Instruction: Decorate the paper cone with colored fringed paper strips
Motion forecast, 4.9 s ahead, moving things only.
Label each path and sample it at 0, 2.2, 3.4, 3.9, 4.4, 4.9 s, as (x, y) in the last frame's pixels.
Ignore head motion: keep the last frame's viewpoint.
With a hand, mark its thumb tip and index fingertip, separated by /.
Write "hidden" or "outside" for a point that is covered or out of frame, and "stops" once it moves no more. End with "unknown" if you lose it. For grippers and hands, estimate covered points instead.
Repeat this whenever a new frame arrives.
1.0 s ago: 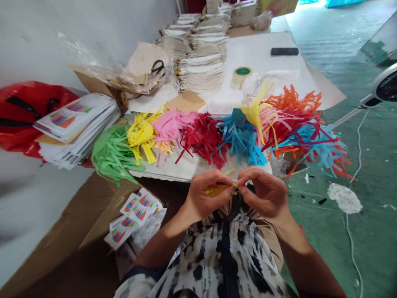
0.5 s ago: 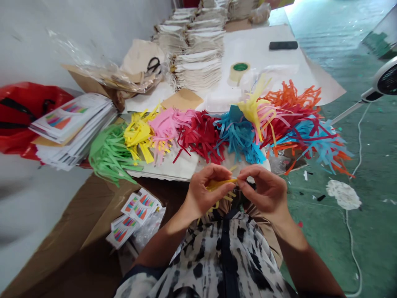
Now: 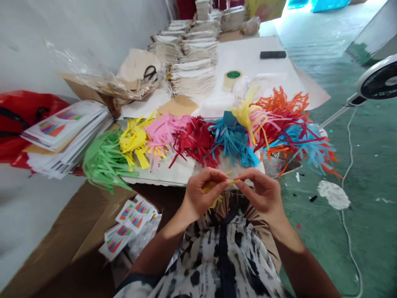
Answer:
yellow paper tassel: (217, 187) (229, 115) stops
light green fringed paper: (102, 152) (130, 144) (232, 179) (242, 179) (242, 181) (235, 175)
left hand: (231, 184)/(227, 180) (127, 152)/(135, 149) (216, 161)/(223, 152) (240, 192)/(241, 185) (224, 181)/(226, 180) (214, 170)/(215, 167)
right hand: (235, 183)/(235, 180) (203, 190)/(193, 169) (255, 180)/(256, 187) (260, 180)/(260, 170) (258, 185)/(257, 184) (258, 181)/(259, 182)

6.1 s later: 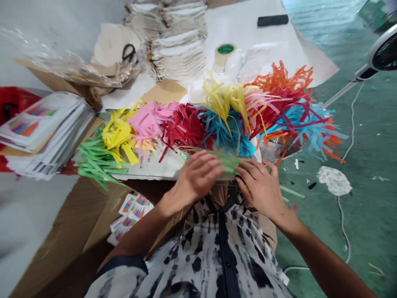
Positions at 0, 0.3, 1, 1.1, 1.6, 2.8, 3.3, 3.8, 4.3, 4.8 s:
light green fringed paper: (228, 164) (229, 168) (233, 170) (234, 171) (232, 169) (237, 170) (220, 169) (236, 173) (231, 169) (229, 168)
left hand: (213, 170)/(222, 165) (229, 192)/(236, 179) (228, 182)/(234, 172) (227, 179)/(231, 171) (226, 174)/(225, 161) (232, 196)/(239, 178) (194, 178)/(198, 174) (225, 184)/(229, 176) (218, 167)/(216, 169) (217, 164)/(212, 166)
right hand: (239, 177)/(236, 170) (243, 182)/(237, 175) (242, 184)/(240, 170) (244, 182)/(242, 168) (240, 174)/(241, 164) (278, 181)/(276, 160) (238, 187)/(234, 176) (252, 183)/(247, 181) (244, 171)/(248, 174) (243, 165)/(251, 171)

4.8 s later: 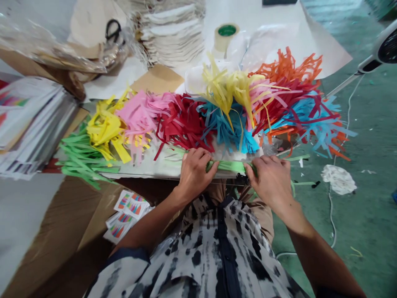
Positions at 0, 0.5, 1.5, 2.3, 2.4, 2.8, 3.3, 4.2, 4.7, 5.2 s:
light green fringed paper: (231, 166) (231, 167) (236, 167) (231, 165) (231, 165) (234, 165) (239, 168) (232, 164) (231, 171) (230, 182)
left hand: (217, 162)/(212, 164) (209, 170)/(219, 171) (234, 171)/(230, 168) (218, 161)/(211, 162) (217, 161)/(211, 162) (219, 164)/(226, 165) (228, 167)/(230, 167) (221, 159)/(217, 157) (227, 180)/(230, 172) (224, 191)/(230, 188)
right hand: (245, 163)/(253, 169) (249, 180)/(239, 174) (240, 169)/(240, 168) (249, 165)/(250, 166) (249, 165)/(250, 166) (246, 173)/(238, 167) (253, 172)/(248, 171) (247, 163)/(248, 162) (237, 171)/(237, 171) (236, 187)/(228, 186)

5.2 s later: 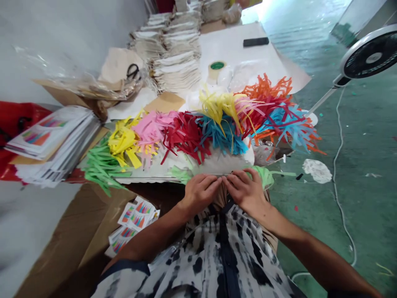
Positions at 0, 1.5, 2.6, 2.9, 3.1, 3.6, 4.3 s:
light green fringed paper: (224, 176) (178, 183) (162, 179) (167, 179) (173, 173) (191, 183) (208, 189)
left hand: (219, 185)/(224, 182) (185, 161)/(182, 160) (163, 154)/(166, 155) (172, 160)/(175, 162) (183, 166)/(185, 167) (205, 176)/(197, 174) (220, 182)/(215, 175)
right hand: (229, 180)/(222, 180) (202, 91)/(202, 96) (213, 98)/(214, 97) (196, 99)/(201, 103) (189, 157)/(192, 160) (204, 177)/(205, 178) (220, 177)/(219, 175)

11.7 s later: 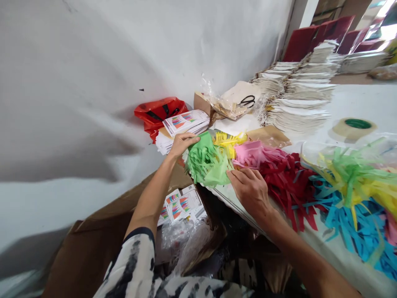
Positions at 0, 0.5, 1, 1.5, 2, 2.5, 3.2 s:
light green fringed paper: (217, 171) (226, 181) (284, 277) (311, 282) outside outside (368, 290)
stack of green fringed paper: (201, 154) (189, 137) (200, 150) (196, 153) stops
left hand: (200, 139)/(197, 140) (178, 119)/(175, 119) (202, 154)/(202, 153) (236, 186)/(238, 181) outside outside (350, 253)/(347, 230)
right hand: (232, 177)/(228, 173) (248, 192)/(241, 185) outside/(306, 274) outside/(335, 282) unknown

